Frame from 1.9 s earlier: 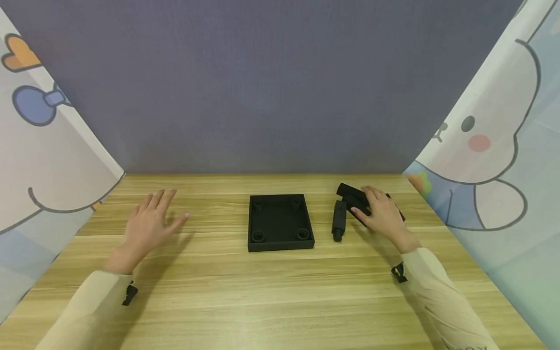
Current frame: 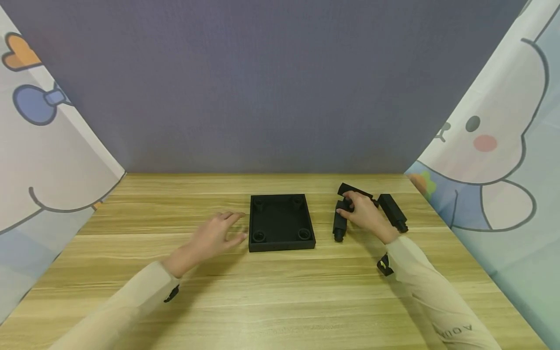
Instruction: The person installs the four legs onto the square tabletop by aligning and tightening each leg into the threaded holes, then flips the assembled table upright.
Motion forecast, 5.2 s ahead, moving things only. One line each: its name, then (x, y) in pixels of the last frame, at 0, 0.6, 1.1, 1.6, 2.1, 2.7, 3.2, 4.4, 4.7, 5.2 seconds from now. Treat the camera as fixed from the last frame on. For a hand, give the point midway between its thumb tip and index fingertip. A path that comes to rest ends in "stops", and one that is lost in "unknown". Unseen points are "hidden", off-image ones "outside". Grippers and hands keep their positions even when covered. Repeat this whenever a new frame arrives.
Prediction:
left hand: (243, 228) (253, 236) (254, 240) stops

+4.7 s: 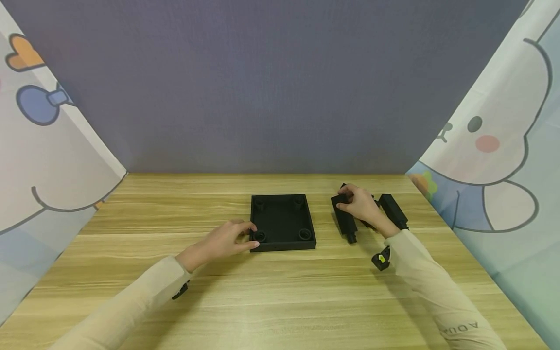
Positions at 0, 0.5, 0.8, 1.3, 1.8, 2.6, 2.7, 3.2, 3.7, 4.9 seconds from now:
black square table leg with threaded tip: (345, 219) (344, 215) (343, 211) (338, 202) (332, 195) (317, 188) (314, 188) (302, 191) (292, 191) (267, 183)
right hand: (340, 201) (342, 197) (342, 193) (338, 186) (332, 182) (318, 175) (316, 176) (302, 180) (290, 181) (263, 169)

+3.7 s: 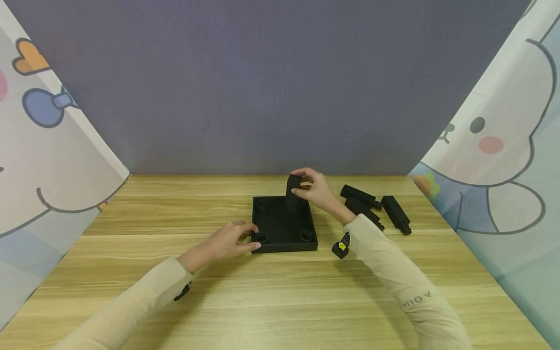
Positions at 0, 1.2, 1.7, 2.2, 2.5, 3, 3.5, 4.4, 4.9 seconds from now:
black square table leg with threaded tip: (293, 193) (268, 184) (262, 184) (260, 188) stops
right hand: (291, 183) (264, 171) (258, 171) (256, 176) stops

